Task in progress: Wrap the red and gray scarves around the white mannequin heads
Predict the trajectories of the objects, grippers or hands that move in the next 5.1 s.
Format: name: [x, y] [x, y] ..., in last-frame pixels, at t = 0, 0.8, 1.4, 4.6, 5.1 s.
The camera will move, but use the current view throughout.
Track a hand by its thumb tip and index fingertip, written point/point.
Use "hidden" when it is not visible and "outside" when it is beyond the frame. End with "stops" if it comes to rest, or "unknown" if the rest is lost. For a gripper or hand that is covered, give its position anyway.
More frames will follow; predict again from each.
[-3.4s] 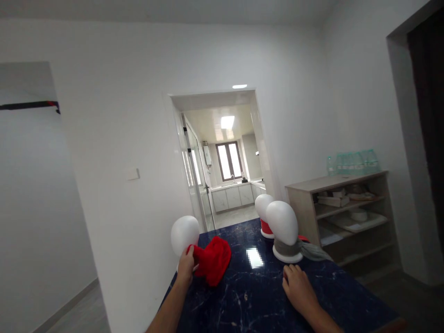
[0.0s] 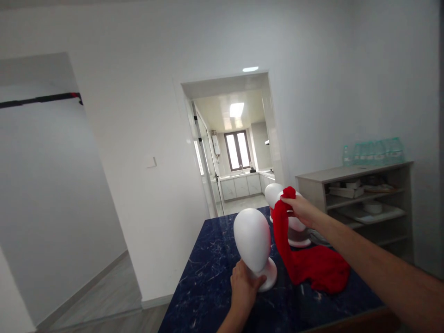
red scarf: [299, 261] [288, 265] [291, 264] [275, 277] [264, 271]
left hand: [260, 281]/[248, 260] [261, 218]/[265, 218] [271, 207]/[274, 203] [263, 269]/[263, 266] [249, 285]/[249, 272]

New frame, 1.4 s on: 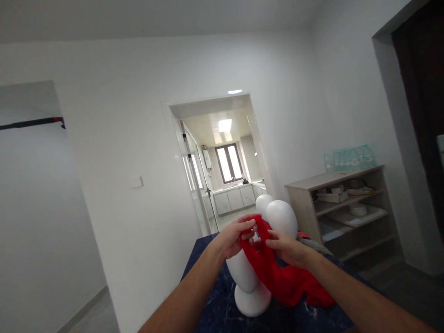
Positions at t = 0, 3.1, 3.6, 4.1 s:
red scarf: [281, 280] [271, 297] [260, 292] [255, 303]
left hand: [257, 222]/[261, 218] [258, 289]/[259, 286] [243, 311]/[244, 295] [236, 324]/[238, 319]
right hand: [264, 246]/[255, 241] [281, 287]/[277, 285] [278, 280]/[274, 277] [278, 276]/[273, 276]

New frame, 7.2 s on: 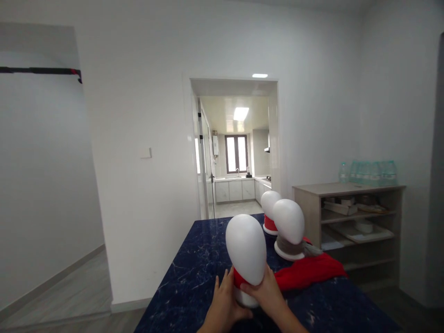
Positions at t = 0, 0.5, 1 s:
red scarf: hidden [306, 253] [349, 239]
white mannequin head: [246, 254] [319, 229] [373, 215]
left hand: [247, 318]/[236, 266] [237, 279]/[235, 262] [243, 283]/[244, 282]

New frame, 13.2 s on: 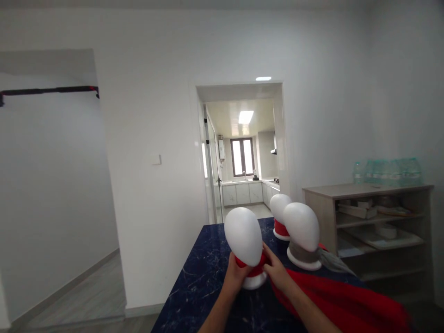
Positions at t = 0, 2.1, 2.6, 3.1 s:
red scarf: [323, 296] [275, 302] [299, 264] [314, 299]
right hand: [265, 270]/[257, 242] [276, 249]/[276, 257] [314, 271]/[298, 261] [273, 279]/[265, 260]

